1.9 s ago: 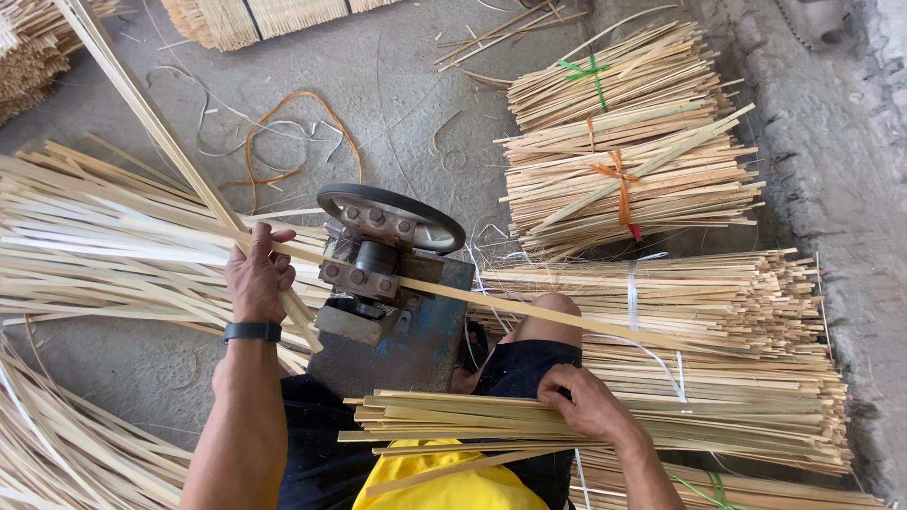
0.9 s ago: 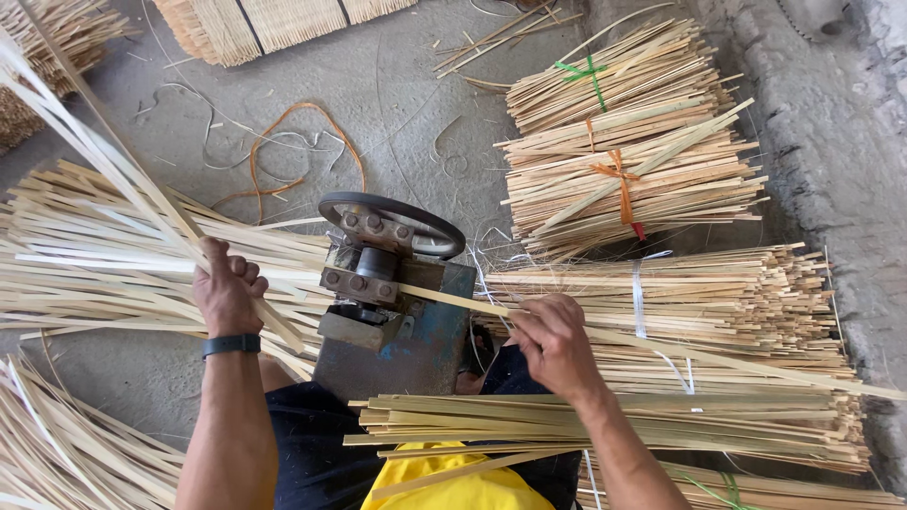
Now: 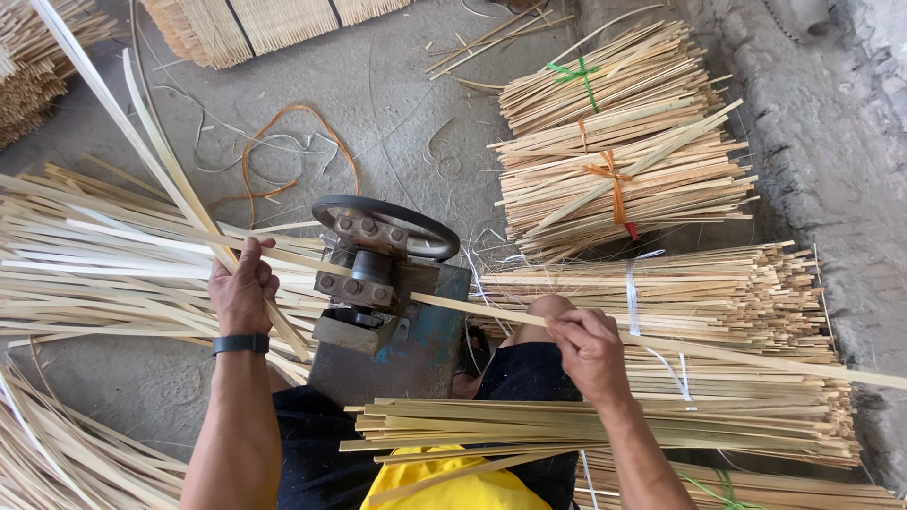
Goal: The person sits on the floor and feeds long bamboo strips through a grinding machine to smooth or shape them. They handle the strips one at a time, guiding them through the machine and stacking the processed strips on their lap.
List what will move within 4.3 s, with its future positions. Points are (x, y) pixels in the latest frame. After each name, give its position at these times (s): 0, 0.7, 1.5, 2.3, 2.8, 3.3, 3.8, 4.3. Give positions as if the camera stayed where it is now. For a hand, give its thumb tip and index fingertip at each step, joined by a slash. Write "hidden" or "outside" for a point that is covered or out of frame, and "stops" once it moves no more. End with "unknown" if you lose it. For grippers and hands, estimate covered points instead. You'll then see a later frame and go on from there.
bunch of pale shaved bamboo strips: (170, 184) (150, 178) (154, 181) (166, 180) (186, 179) (115, 200) (150, 183) (174, 185)
long bamboo strip: (659, 343) (410, 288) hidden hidden hidden hidden hidden hidden
long bamboo strip: hidden hidden (655, 342) (594, 341) (228, 251) hidden hidden hidden
long bamboo strip: hidden hidden (626, 377) (622, 383) (654, 366) (636, 343) (393, 286) (154, 221)
left hand: (248, 238)/(249, 246) (235, 242)/(238, 245) (216, 241)/(229, 244) (243, 244)/(248, 252) (254, 239)/(262, 249) (189, 250)/(211, 252) (235, 239)/(239, 248) (236, 233)/(247, 241)
right hand: (547, 332)/(544, 327) (523, 404)/(521, 398) (545, 335)/(541, 326) (502, 372)/(503, 355) (564, 352)/(560, 341) (498, 328)/(497, 310) (523, 408)/(526, 408) (543, 377)/(539, 379)

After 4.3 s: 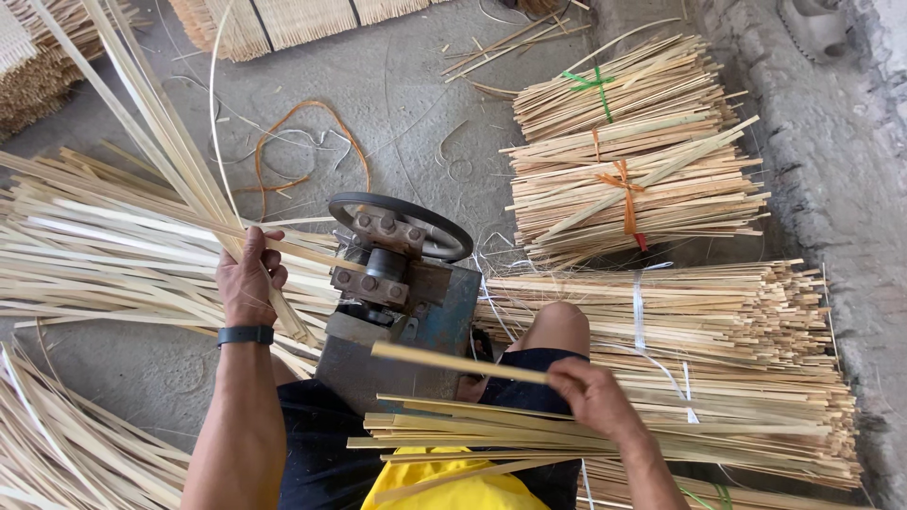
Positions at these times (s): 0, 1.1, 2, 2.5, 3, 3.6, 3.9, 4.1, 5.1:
bunch of pale shaved bamboo strips: (191, 177) (196, 181) (126, 200) (199, 177) (177, 184) (153, 190) (198, 184) (208, 177) (160, 185)
long bamboo strip: (602, 390) (395, 291) hidden hidden hidden hidden hidden hidden hidden
long bamboo strip: hidden (608, 409) (608, 343) (331, 263) hidden hidden hidden hidden hidden
long bamboo strip: hidden hidden hidden (627, 428) (654, 362) (494, 312) (299, 259) (229, 235) hidden
long bamboo strip: hidden hidden hidden hidden hidden hidden (604, 426) (612, 405) (629, 351)
left hand: (250, 228)/(261, 236) (263, 235)/(263, 239) (203, 239)/(208, 248) (269, 233)/(268, 237) (238, 239)/(247, 244) (244, 246)/(237, 251) (269, 239)/(264, 243) (274, 238)/(271, 242) (256, 246)/(244, 244)
right hand: (550, 383)/(545, 384) (532, 406)/(529, 404) (505, 352)/(506, 335) (538, 403)/(538, 405) (532, 336)/(532, 330) (505, 430)/(508, 418) (525, 410)/(521, 411) (536, 395)/(531, 391) (510, 339)/(513, 322)

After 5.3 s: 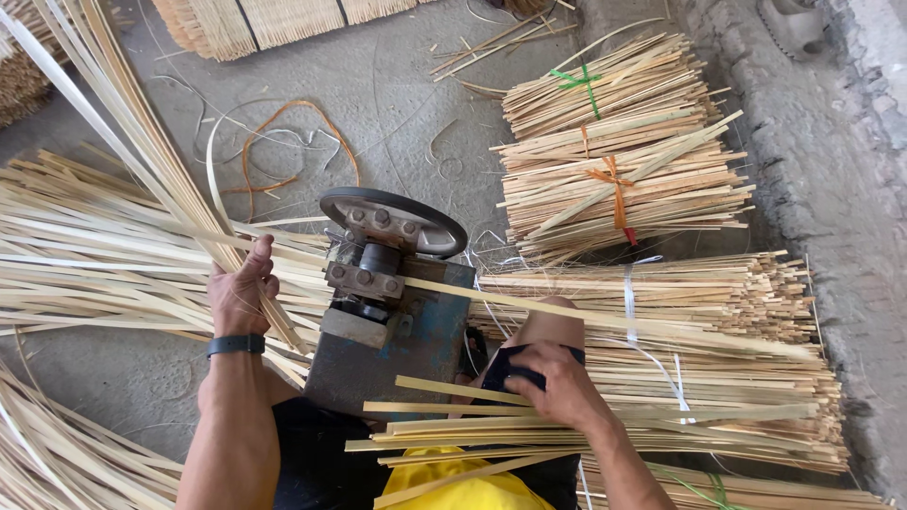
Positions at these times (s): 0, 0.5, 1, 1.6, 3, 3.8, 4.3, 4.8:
bunch of pale shaved bamboo strips: (173, 184) (183, 177) (174, 184) (112, 200) (138, 190) (178, 178) (139, 192) (164, 183)
long bamboo strip: (567, 312) (287, 248) hidden hidden hidden hidden hidden hidden
long bamboo strip: (616, 414) (626, 378) (655, 359) (574, 327) hidden hidden hidden hidden
long bamboo strip: hidden hidden hidden hidden hidden (620, 387) (654, 345) (575, 335)
long bamboo strip: hidden hidden hidden hidden hidden (613, 388) (633, 379) (631, 384)
left hand: (265, 241)/(249, 240) (264, 232)/(256, 228) (258, 234)/(249, 230) (215, 239)/(212, 246) (247, 238)/(233, 237) (261, 236)/(257, 235) (232, 243)/(229, 244) (260, 240)/(245, 237)
right hand: (510, 383)/(514, 366) (546, 368)/(543, 364) (550, 348)/(551, 342) (505, 382)/(504, 356) (524, 422)/(522, 398) (536, 383)/(532, 380) (541, 320)/(538, 316) (515, 377)/(518, 358)

